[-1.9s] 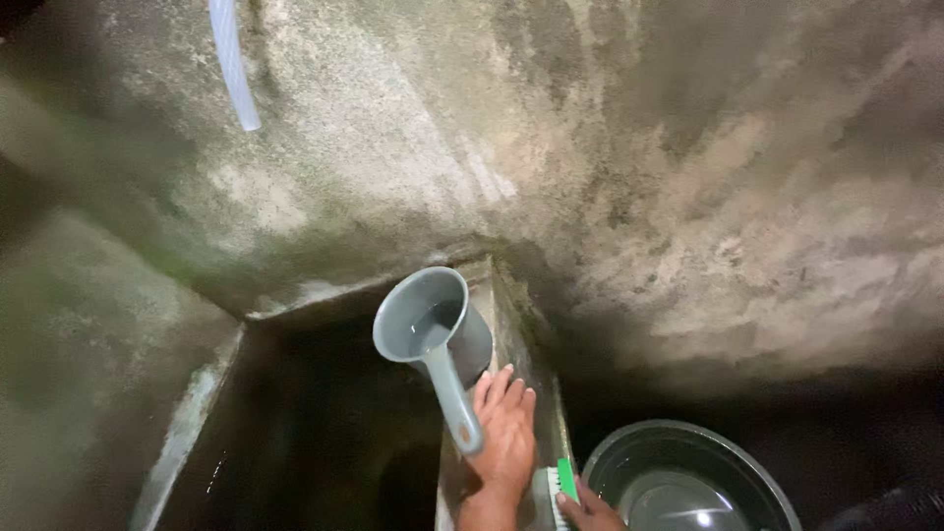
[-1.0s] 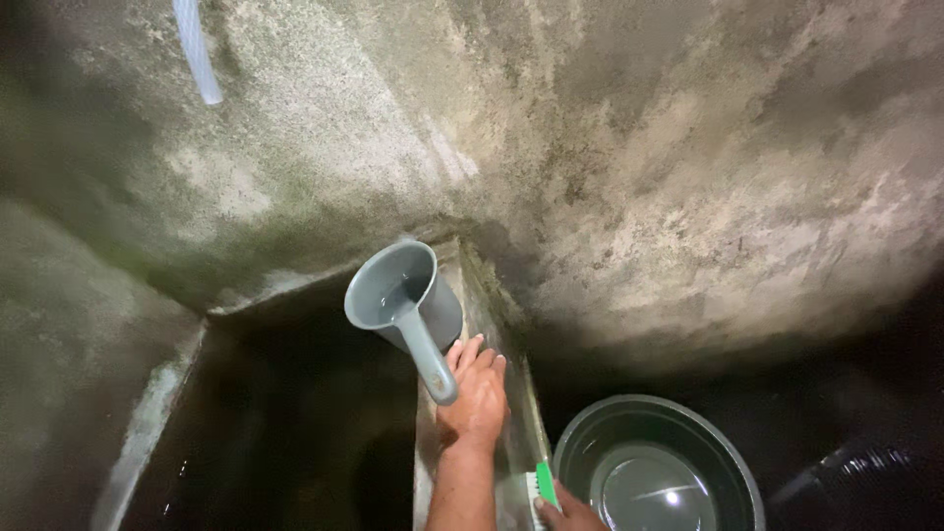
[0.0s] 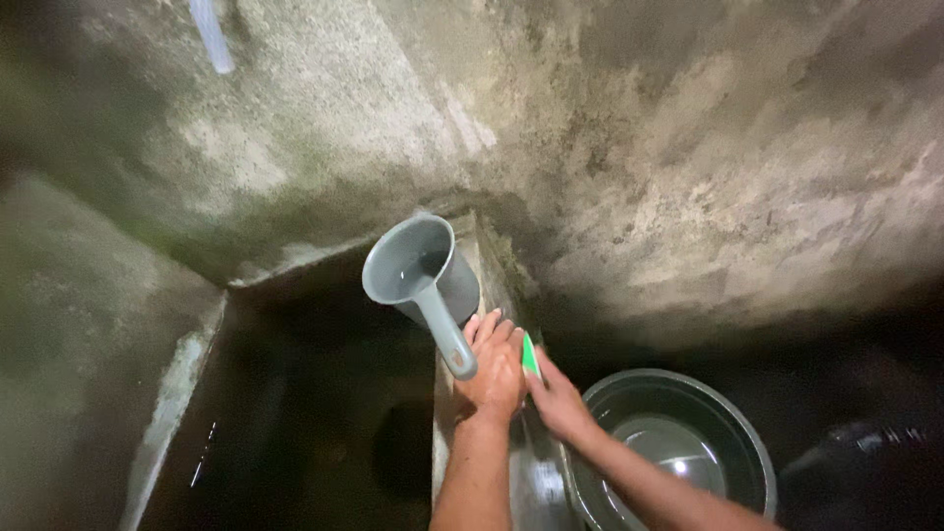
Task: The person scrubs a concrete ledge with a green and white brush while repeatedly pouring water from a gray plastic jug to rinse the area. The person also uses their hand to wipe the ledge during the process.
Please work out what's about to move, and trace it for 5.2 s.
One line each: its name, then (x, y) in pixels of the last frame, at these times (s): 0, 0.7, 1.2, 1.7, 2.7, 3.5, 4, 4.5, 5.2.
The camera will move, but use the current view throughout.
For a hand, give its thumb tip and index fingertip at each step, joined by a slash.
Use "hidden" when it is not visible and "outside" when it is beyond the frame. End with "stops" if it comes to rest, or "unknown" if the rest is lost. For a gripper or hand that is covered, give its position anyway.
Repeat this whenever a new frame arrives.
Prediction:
green and white scrub brush: (529, 358) (538, 387) (557, 442) (509, 311) (512, 397) (522, 355) (533, 449) (518, 354) (555, 412)
left hand: (516, 348)/(519, 332) (517, 350)/(519, 336) (515, 346)/(519, 330) (532, 354)/(523, 314) (492, 422)/(476, 371) (491, 421)/(477, 370) (498, 411)/(475, 365) (492, 414)/(477, 364) (491, 417)/(485, 361)
right hand: (529, 373)/(535, 348) (536, 397)/(534, 379) (548, 443)/(556, 419) (511, 345)/(520, 304) (516, 422)/(528, 372) (520, 369)/(535, 336) (538, 472)/(549, 423) (516, 360)/(520, 343) (546, 406)/(546, 413)

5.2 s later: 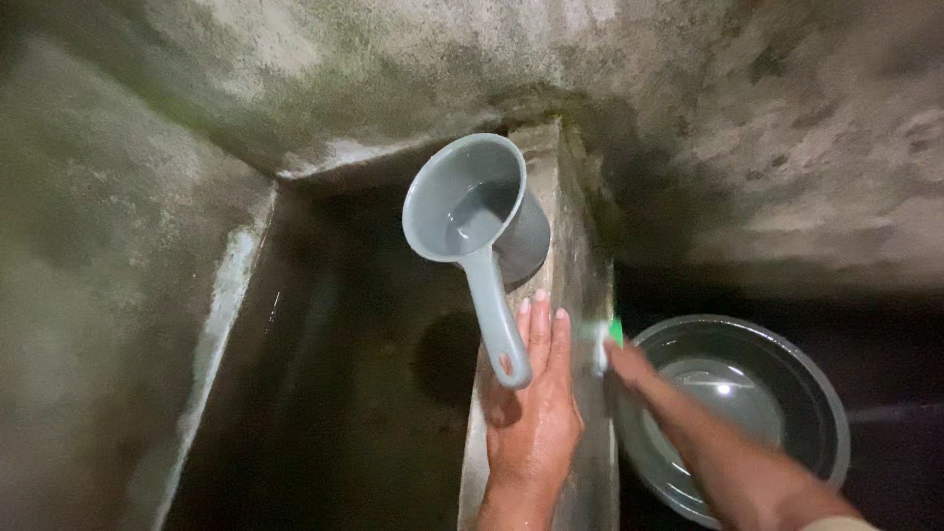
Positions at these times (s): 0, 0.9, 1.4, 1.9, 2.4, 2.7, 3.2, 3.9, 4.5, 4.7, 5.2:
green and white scrub brush: (609, 341) (583, 293) (583, 454) (593, 404) (596, 344) (597, 387) (590, 373) (592, 349) (583, 314) stops
left hand: (550, 381)/(555, 313) (570, 351)/(570, 300) (583, 339)/(565, 289) (591, 341)/(568, 290) (607, 342)/(583, 306) (608, 351)/(578, 313) (589, 351)/(572, 309) (570, 391)/(573, 357) (579, 375)/(572, 333) (568, 378)/(564, 336) (569, 377)/(568, 334)
right hand: (602, 334)/(599, 338) (583, 319)/(605, 275) (577, 481)/(604, 424) (585, 437)/(611, 383) (590, 375)/(612, 323) (589, 416)/(610, 362) (583, 399)/(606, 346) (589, 375)/(610, 331) (579, 344)/(609, 296) (575, 344)/(604, 296) (572, 340)/(602, 294)

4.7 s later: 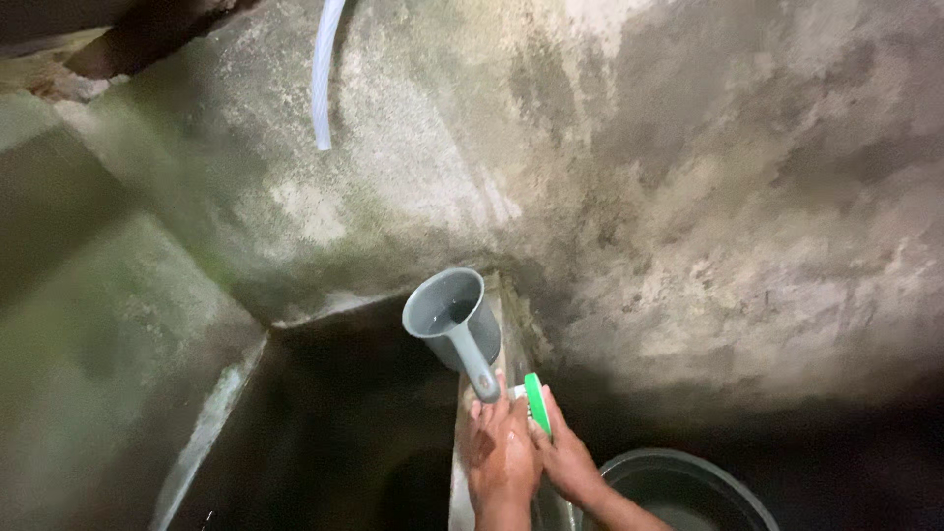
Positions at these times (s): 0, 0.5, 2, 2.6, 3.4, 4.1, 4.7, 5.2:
green and white scrub brush: (534, 404) (534, 405) (535, 406) (536, 403) (542, 434) (534, 401) (516, 409) (528, 400)
left hand: (528, 426)/(521, 399) (529, 426)/(524, 398) (530, 422)/(524, 396) (528, 424)/(525, 399) (525, 419)/(519, 394) (523, 412)/(521, 395) (517, 486)/(532, 407) (544, 412)/(518, 372)
right hand: (532, 424)/(548, 386) (530, 423)/(546, 387) (531, 425)/(549, 388) (530, 422)/(548, 386) (550, 456)/(552, 425) (537, 417)/(540, 389) (517, 437)/(521, 398) (528, 371)/(525, 352)

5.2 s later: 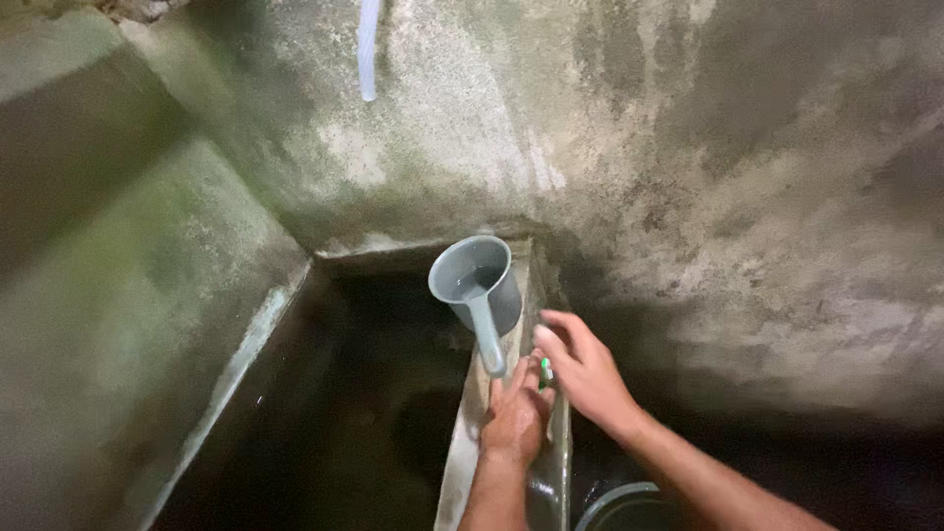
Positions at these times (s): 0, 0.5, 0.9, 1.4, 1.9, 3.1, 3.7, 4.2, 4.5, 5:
green and white scrub brush: (544, 369) (554, 357) (553, 349) (553, 356) (554, 355) hidden (553, 385) stops
gray plastic jug with handle: (475, 286) (514, 274) (588, 288) (584, 299) (587, 279) (557, 339) (536, 304) (498, 307) (494, 304) (485, 309)
left hand: (559, 383)/(540, 341) (548, 410)/(558, 369) (547, 405)/(549, 375) (548, 371)/(559, 350) (551, 407)/(561, 354) (537, 401)/(532, 394) (548, 396)/(554, 370) (554, 438)/(551, 375) (552, 426)/(557, 362) (550, 427)/(554, 368)
right hand: (548, 342)/(550, 322) (541, 299)/(538, 305) (607, 323)/(617, 305) (607, 326)/(617, 320) (592, 302)/(602, 295) (578, 369)/(585, 357) (564, 321)/(559, 320) (535, 327)/(526, 322) stops

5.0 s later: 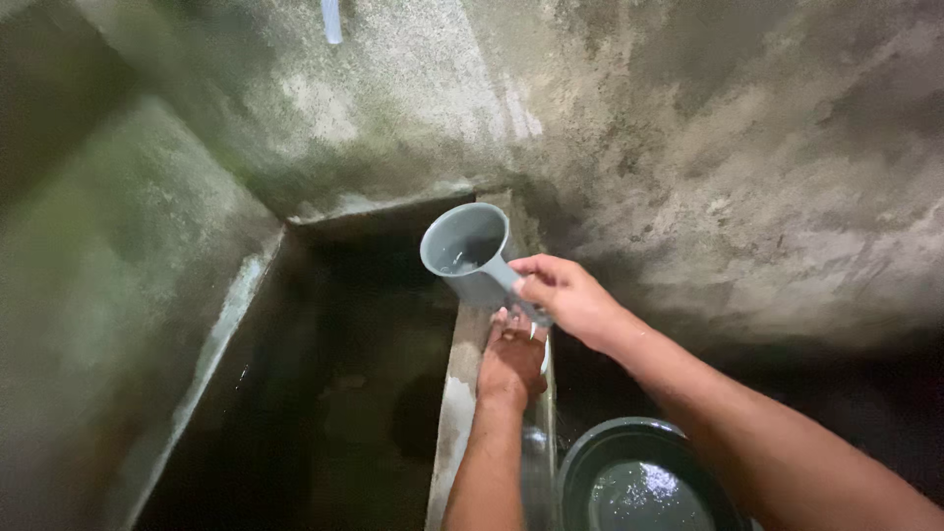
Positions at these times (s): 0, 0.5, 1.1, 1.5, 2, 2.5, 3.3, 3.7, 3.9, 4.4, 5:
green and white scrub brush: (538, 339) (543, 335) (542, 406) (537, 321) (540, 377) (536, 382) (549, 382) (549, 393) (556, 454) (546, 353) (534, 286)
gray plastic jug with handle: (470, 255) (470, 239) (470, 239) (470, 239) (462, 249) (469, 255) (484, 240) stops
left hand: (534, 375)/(536, 320) (540, 349)/(534, 310) (524, 337)/(532, 296) (524, 327)/(523, 292) (551, 330)/(531, 289) (517, 334)/(513, 319) (532, 357)/(524, 316) (529, 354)/(526, 310) (529, 350)/(526, 308) (536, 344)/(533, 302) (524, 338)/(535, 302)
right hand: (517, 283)/(505, 271) (541, 341)/(543, 320) (538, 398)/(542, 392) (532, 319)/(539, 289) (534, 385)/(540, 365) (533, 388)/(543, 366) (549, 391)/(557, 365) (548, 404)/(558, 376) (548, 450)/(556, 439) (545, 366)/(551, 344) (542, 309)/(546, 286)

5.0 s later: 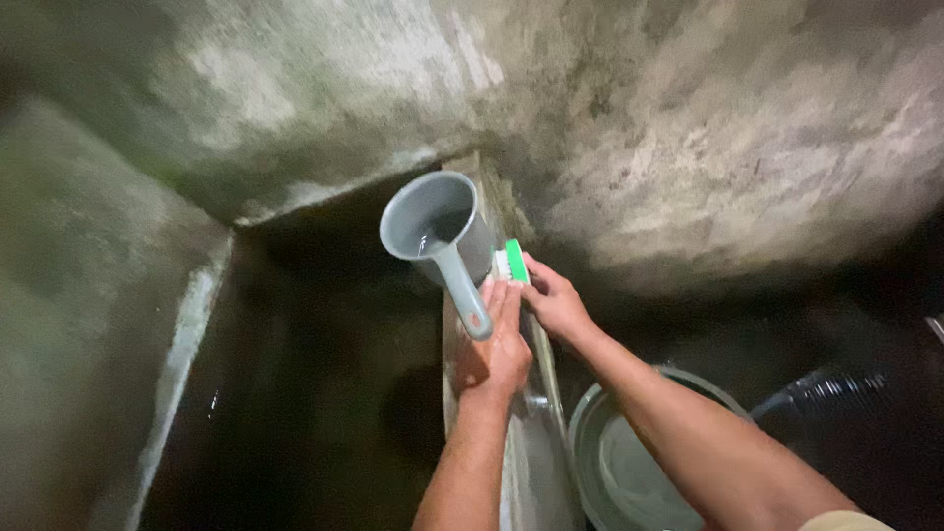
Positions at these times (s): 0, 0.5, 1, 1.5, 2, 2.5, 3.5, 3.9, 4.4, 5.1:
green and white scrub brush: (512, 265) (567, 465) (536, 346) (553, 412) (539, 380) (517, 335) (521, 366) (542, 432) (533, 397) (516, 337)
left hand: (505, 327)/(512, 286) (507, 330)/(513, 287) (516, 323)/(501, 283) (522, 319)/(508, 283) (505, 339)/(499, 299) (505, 340)/(482, 311) (502, 366)/(489, 331) (503, 363)/(479, 326) stops
right hand: (523, 289)/(525, 263) (561, 460)/(567, 442) (536, 373)/(543, 346) (552, 414)/(558, 401) (539, 395)/(550, 370) (524, 355)/(527, 332) (527, 400)/(537, 358) (545, 444)/(554, 416) (535, 419)/(537, 387) (524, 361)/(531, 330)

